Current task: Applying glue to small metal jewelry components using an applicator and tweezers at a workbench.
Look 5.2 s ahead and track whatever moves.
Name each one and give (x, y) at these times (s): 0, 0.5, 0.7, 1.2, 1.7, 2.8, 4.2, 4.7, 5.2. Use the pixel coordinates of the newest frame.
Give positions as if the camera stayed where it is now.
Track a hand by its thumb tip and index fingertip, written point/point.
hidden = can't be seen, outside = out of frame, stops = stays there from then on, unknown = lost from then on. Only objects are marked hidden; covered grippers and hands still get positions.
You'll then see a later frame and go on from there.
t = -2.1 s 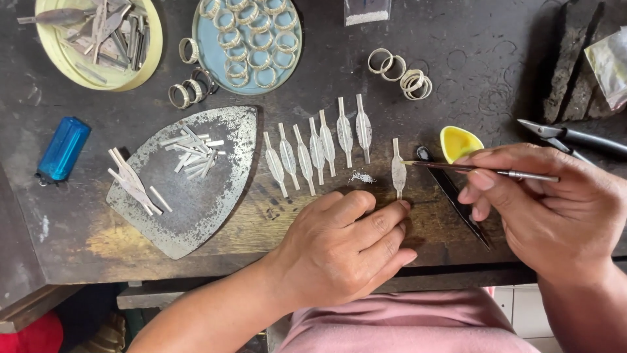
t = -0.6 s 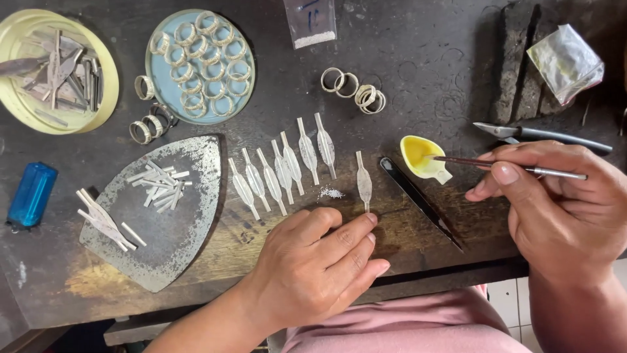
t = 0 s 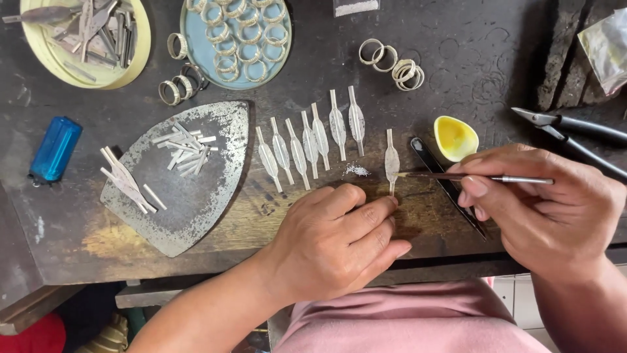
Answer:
thin glue brush with metal end: (475, 177) (470, 176) (472, 174) (548, 164) (544, 156) (471, 181) (491, 181) (546, 155) (553, 153)
left hand: (412, 242)/(383, 228) (411, 239)/(381, 226) (411, 238)/(381, 226) (414, 239)/(392, 220) (419, 237)/(395, 218) (410, 240)/(381, 224) (410, 239)/(377, 228) (418, 237)/(393, 221) (416, 238)/(389, 223)
right hand: (469, 173)/(472, 168) (462, 169)/(466, 165) (462, 169)/(468, 166) (533, 164)/(547, 157) (532, 151)/(549, 149) (464, 177)/(467, 171) (488, 181)/(482, 172) (536, 152)/(553, 149) (542, 146)/(555, 146)

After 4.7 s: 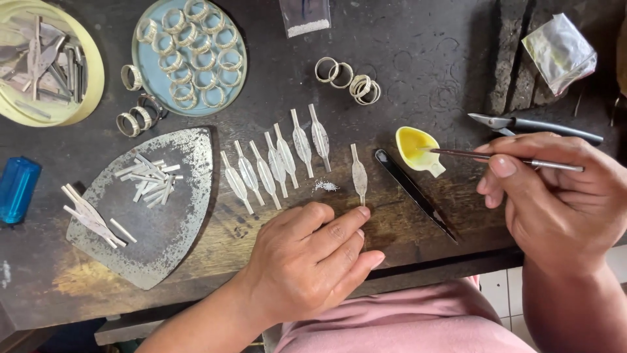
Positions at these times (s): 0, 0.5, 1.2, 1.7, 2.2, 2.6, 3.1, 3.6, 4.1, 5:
thin glue brush with metal end: (503, 159) (508, 156) (485, 177) (429, 171) (430, 175) (431, 183) (454, 181) (499, 157) (461, 182) (432, 185)
left hand: (384, 253)/(360, 237) (383, 254)/(356, 240) (377, 260)/(348, 248) (373, 252)/(341, 247) (373, 253)/(340, 248) (374, 253)/(341, 246) (374, 252)/(344, 242) (382, 252)/(354, 235) (374, 254)/(346, 242) (373, 247)/(340, 242)
right hand: (494, 156)/(508, 153) (498, 151)/(510, 150) (483, 174)/(476, 168) (423, 168)/(429, 165) (424, 172)/(426, 168) (426, 182)/(427, 171) (451, 177)/(448, 174) (488, 152)/(500, 151) (459, 179)/(451, 178) (424, 181)/(425, 175)

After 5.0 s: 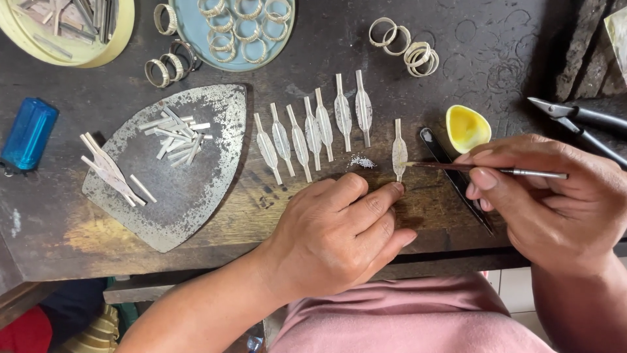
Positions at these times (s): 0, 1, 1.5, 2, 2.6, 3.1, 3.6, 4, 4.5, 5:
thin glue brush with metal end: (486, 170) (487, 173) (559, 151) (561, 159) (484, 171) (486, 169) (485, 177) (486, 172) (482, 157) (488, 156)
left hand: (418, 229)/(380, 221) (419, 231)/(383, 221) (426, 233)/(398, 215) (421, 235)/(392, 219) (416, 231)/(381, 220) (416, 230)/(379, 222) (417, 230)/(380, 221) (416, 229)/(379, 224) (418, 230)/(380, 222) (422, 242)/(385, 232)
right hand: (477, 165)/(479, 159) (482, 171)/(487, 160) (557, 143)/(562, 143) (568, 154)/(558, 146) (476, 164)/(480, 161) (479, 167)/(479, 163) (478, 173)/(477, 167) (479, 169)/(480, 162) (476, 156)/(480, 150) (490, 160)/(498, 154)

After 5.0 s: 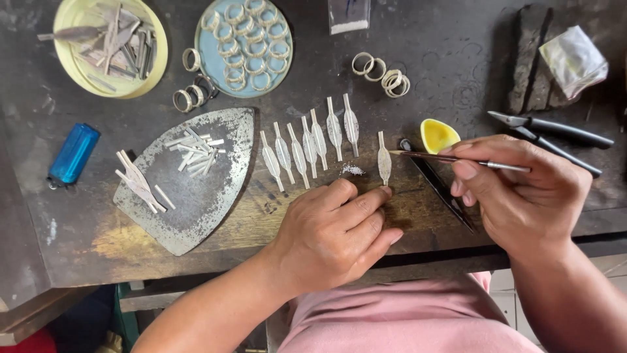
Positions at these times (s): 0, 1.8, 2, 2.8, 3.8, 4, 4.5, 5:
thin glue brush with metal end: (460, 161) (478, 93) stops
black tweezers: (437, 183) (446, 192) (504, 180) (240, 126) (249, 121) (309, 125) (430, 286) (444, 284)
small narrow silver strip: hidden hidden hidden hidden (195, 144) (230, 144) (359, 194) (369, 204)
left hand: (403, 229)/(372, 224) (404, 280)/(355, 277) (385, 273)/(366, 269) (359, 273)/(369, 264) (338, 280)/(337, 270) (331, 227)/(322, 250) (342, 185)/(367, 175) (356, 199)/(375, 191)
right hand: (455, 160)/(462, 154) (464, 214)/(466, 184) (506, 197)/(493, 171) (211, 142)/(213, 139) (220, 130)/(221, 130) (273, 135)/(272, 130) (397, 245)/(408, 244) (403, 247)/(418, 245)

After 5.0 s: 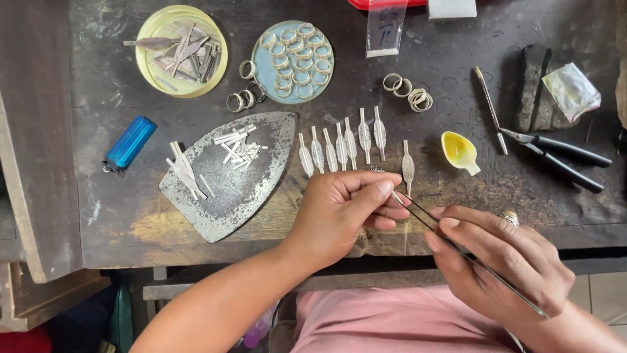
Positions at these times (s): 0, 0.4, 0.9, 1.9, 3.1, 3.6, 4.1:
black tweezers: (473, 258) (463, 263) (500, 231) (478, 240) (476, 218) (507, 184) (505, 188)
small narrow silver strip: (397, 197) (399, 200) (432, 185) (431, 186) (411, 171) stops
left hand: (389, 185)/(403, 183) (392, 188)/(404, 182) (428, 219)/(415, 215) (430, 221)/(413, 213) (423, 218)/(408, 215) (430, 215)/(411, 212) (434, 212)/(417, 205)
right hand: (434, 227)/(448, 223) (424, 232)/(441, 227) (464, 206)/(478, 205) (451, 213)/(460, 213) (441, 192)/(454, 188) (463, 179)/(469, 174) (456, 186)/(464, 179)

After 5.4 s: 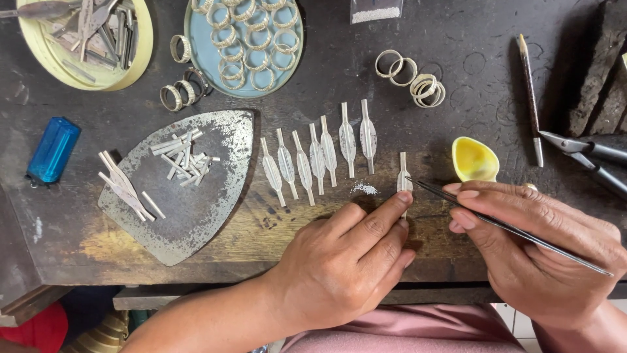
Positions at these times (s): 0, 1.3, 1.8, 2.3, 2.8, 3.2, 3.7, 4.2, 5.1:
black tweezers: (511, 227) (513, 231) (512, 236) (514, 235) (508, 231) (509, 232) (508, 227) (503, 227) (528, 243)
left hand: (413, 251)/(403, 230) (417, 258)/(398, 248) (419, 266)/(395, 258) (420, 266)/(401, 256) (419, 265)/(402, 256) (420, 267)/(402, 257) (420, 265)/(410, 253) (419, 267)/(409, 254) (422, 268)/(396, 259)
right hand: (454, 202)/(462, 196) (454, 211)/(465, 207) (453, 213)/(460, 212) (454, 211)/(462, 210) (451, 206)/(461, 206) (452, 208)/(461, 207) (455, 202)/(463, 201) (451, 201)/(458, 201) (460, 216)/(470, 212)

